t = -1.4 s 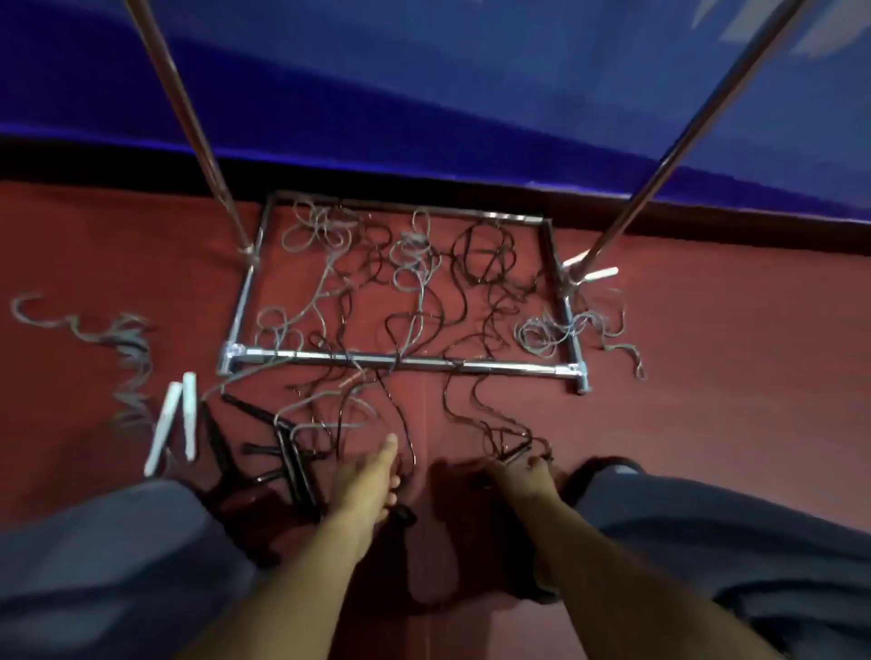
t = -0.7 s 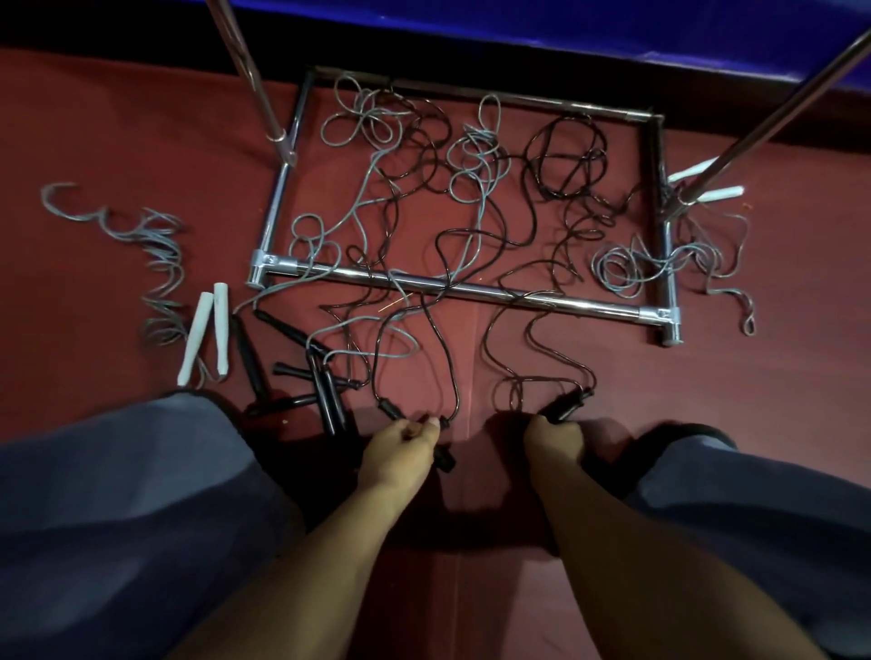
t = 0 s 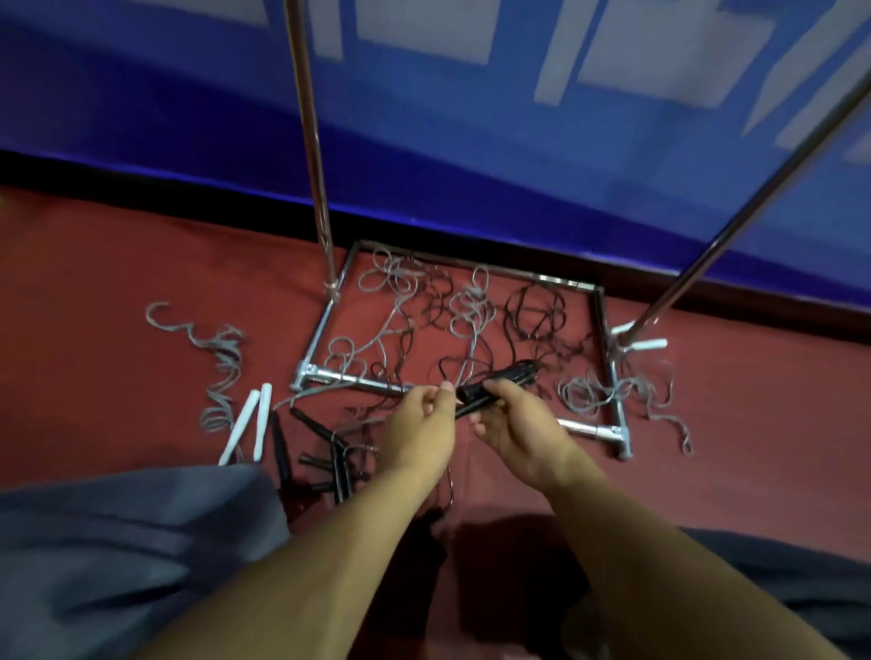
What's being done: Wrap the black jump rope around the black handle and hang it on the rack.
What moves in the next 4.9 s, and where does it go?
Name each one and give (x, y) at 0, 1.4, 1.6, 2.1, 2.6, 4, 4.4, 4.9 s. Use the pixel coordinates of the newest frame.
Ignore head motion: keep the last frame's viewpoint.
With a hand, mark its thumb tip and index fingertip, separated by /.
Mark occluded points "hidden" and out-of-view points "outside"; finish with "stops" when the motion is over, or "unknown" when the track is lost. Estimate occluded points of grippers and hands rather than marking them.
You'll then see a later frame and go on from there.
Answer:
black jump rope with black handles: (490, 389) (580, 195) (541, 197) (514, 185) (466, 170) (514, 267) (525, 308) (545, 263)
left hand: (445, 381)/(448, 403) (554, 125)/(550, 148) (524, 93)/(527, 116) (536, 141)/(557, 186) (458, 105)/(492, 134) (575, 222)/(580, 243) (574, 289)/(581, 304) (600, 285)/(599, 290)
right hand: (481, 386)/(471, 392) (666, 125)/(625, 222) (582, 175)/(581, 254) (547, 176)/(521, 239) (553, 181)/(518, 302) (624, 174)/(616, 220) (608, 160)/(563, 222) (640, 142)/(576, 218)

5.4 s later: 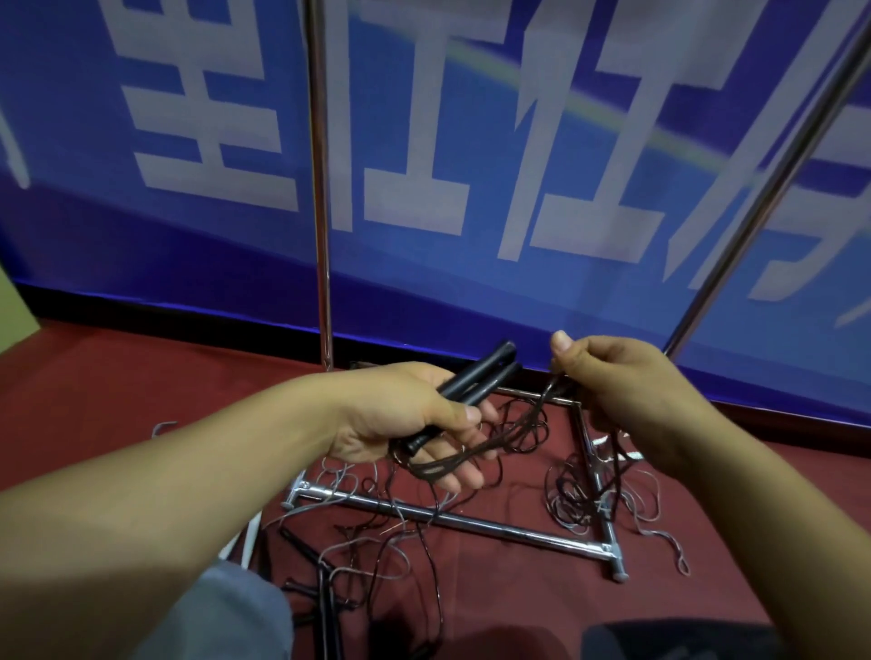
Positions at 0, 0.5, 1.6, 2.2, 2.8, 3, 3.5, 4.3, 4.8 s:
black jump rope with black handles: (460, 397) (382, 431) (480, 457) (477, 353) (468, 354) (461, 349) (443, 343) (470, 411) (503, 446)
left hand: (478, 421)/(491, 422) (395, 455)/(407, 454) (489, 492)/(511, 492) (494, 370)/(495, 391) (481, 372)/(476, 295) (470, 361)/(471, 334) (449, 356)/(450, 349) (467, 430)/(455, 432) (506, 469)/(473, 472)
right hand: (555, 332)/(550, 378) (497, 406)/(536, 432) (482, 341)/(502, 374) (514, 378)/(537, 411) (496, 404)/(531, 437) (489, 422)/(527, 442) (494, 394)/(522, 416) (511, 385)/(512, 394) (517, 377)/(522, 395)

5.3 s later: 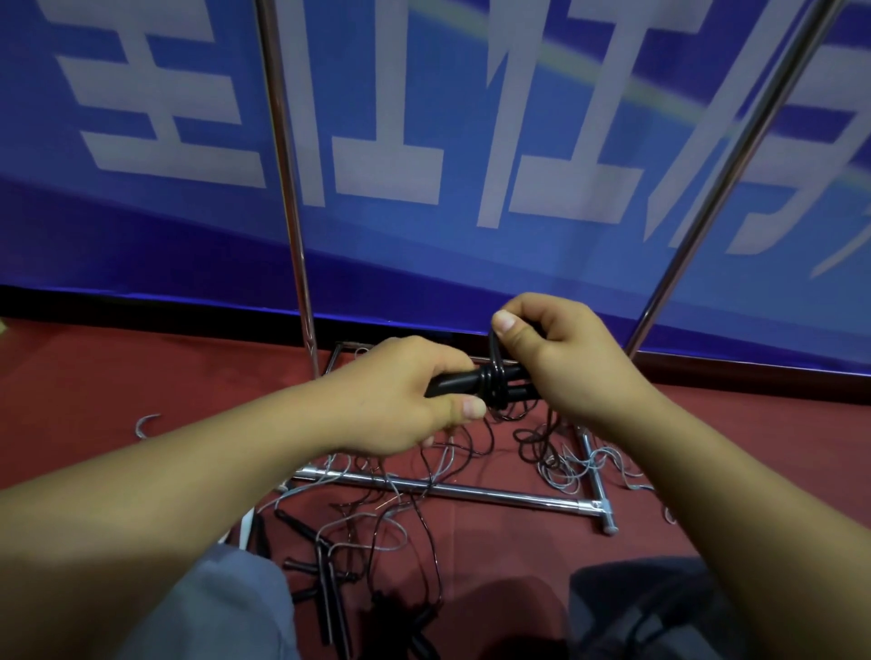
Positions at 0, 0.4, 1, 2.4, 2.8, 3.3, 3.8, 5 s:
black jump rope with black handles: (483, 385) (491, 391) (493, 402) (427, 279) (443, 304) (432, 318) (425, 288) (482, 409)
left hand: (482, 405)/(466, 415) (492, 406)/(469, 418) (495, 422)/(464, 432) (424, 289)/(427, 315) (443, 315)/(434, 339) (432, 323)/(420, 346) (424, 297)/(408, 321) (478, 413)/(465, 426)
right hand: (494, 314)/(498, 344) (493, 315)/(496, 349) (484, 343)/(502, 373) (512, 307)/(512, 347) (474, 349)/(499, 390) (479, 396)/(502, 384) (525, 333)/(534, 367) (506, 333)/(525, 352)

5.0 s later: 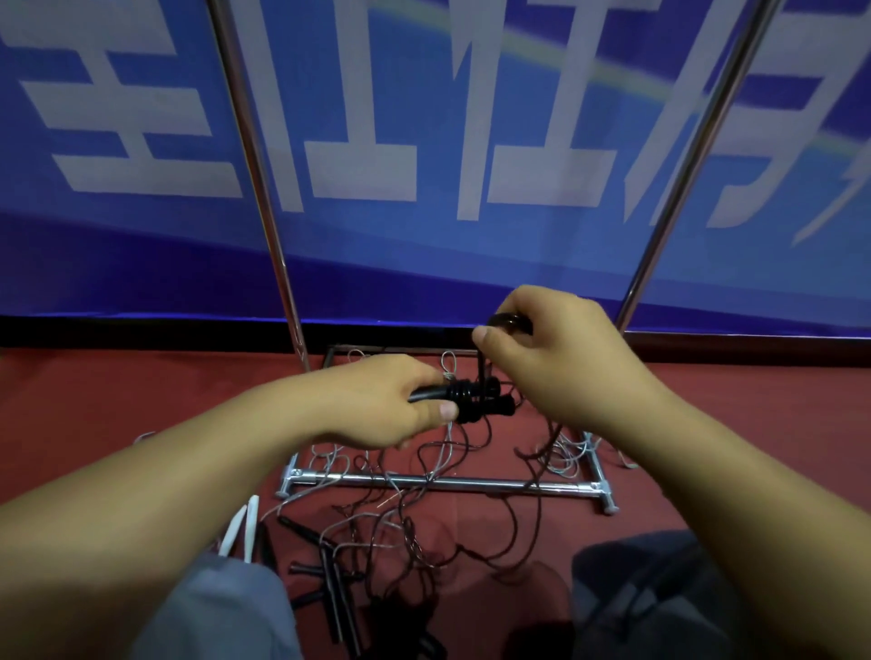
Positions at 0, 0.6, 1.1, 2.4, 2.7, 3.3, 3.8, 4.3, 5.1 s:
black jump rope with black handles: (460, 400) (474, 402) (456, 312) (392, 263) (365, 247) (405, 294) (453, 362) (469, 362) (480, 391)
left hand: (459, 404)/(447, 418) (476, 413)/(444, 429) (436, 326)/(446, 344) (379, 271)/(402, 281) (355, 264)/(373, 273) (402, 305)/(398, 318) (440, 380)/(435, 388) (453, 375)/(441, 384) (469, 394)/(426, 417)
right hand: (477, 323)/(497, 340) (468, 321)/(499, 332) (459, 338)/(461, 346) (500, 294)/(516, 326) (474, 289)/(494, 321) (486, 307)/(495, 356) (509, 279)/(507, 336) (515, 279)/(511, 331) (491, 286)/(535, 340)

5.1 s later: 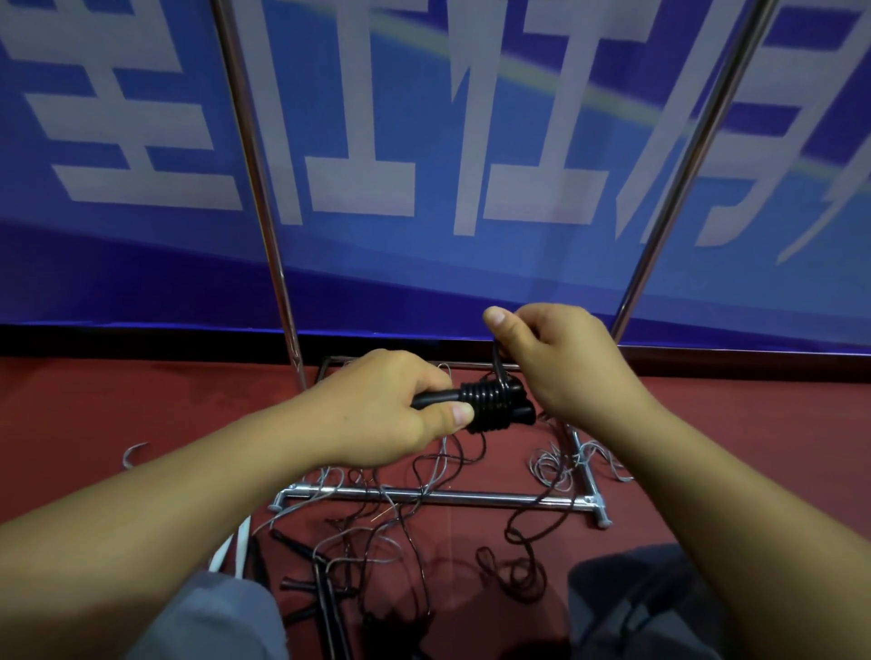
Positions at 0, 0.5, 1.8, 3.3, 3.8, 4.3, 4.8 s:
black jump rope with black handles: (479, 406) (488, 376) (399, 278) (452, 384) (479, 408) (494, 364) (434, 283)
left hand: (469, 409)/(427, 431) (469, 385)/(424, 415) (392, 301)/(403, 316) (439, 394)/(440, 401) (467, 419)/(444, 434) (464, 402)/(477, 394) (425, 317)/(444, 311)
right hand: (490, 304)/(533, 357) (449, 355)/(481, 365) (441, 351)/(437, 358) (471, 339)/(479, 352) (466, 338)/(472, 350) (480, 347)/(484, 341) (469, 301)/(456, 360)

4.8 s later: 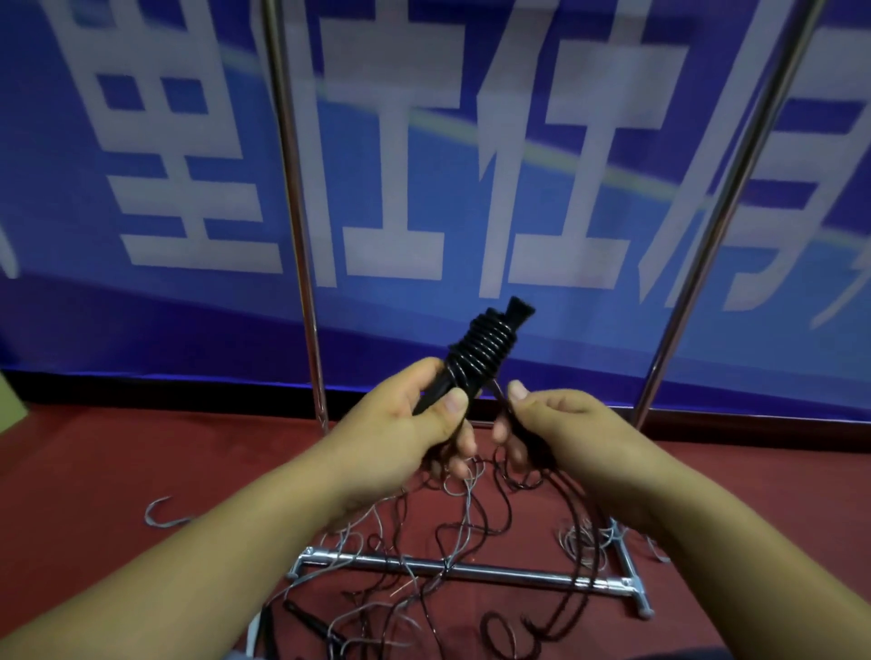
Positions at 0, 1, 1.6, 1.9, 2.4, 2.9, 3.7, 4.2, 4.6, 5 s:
black jump rope with black handles: (471, 361) (425, 354) (444, 394) (458, 437) (498, 497) (534, 516) (503, 373) (446, 353) (438, 356) (438, 368)
left hand: (462, 394)/(480, 388) (414, 372)/(404, 392) (429, 406)/(417, 417) (445, 450)/(421, 464) (484, 513)/(453, 512) (512, 539)/(499, 527) (482, 416)/(486, 437) (438, 378)/(409, 408) (428, 377)/(404, 402) (430, 385)/(407, 403)
right hand: (505, 379)/(492, 437) (489, 430)/(501, 461) (482, 434)/(495, 471) (483, 440)/(502, 461) (482, 433)/(511, 436) (494, 441)/(523, 430) (486, 420)/(510, 444) (476, 405)/(510, 459) (469, 409)/(498, 459) (461, 450)/(485, 470)

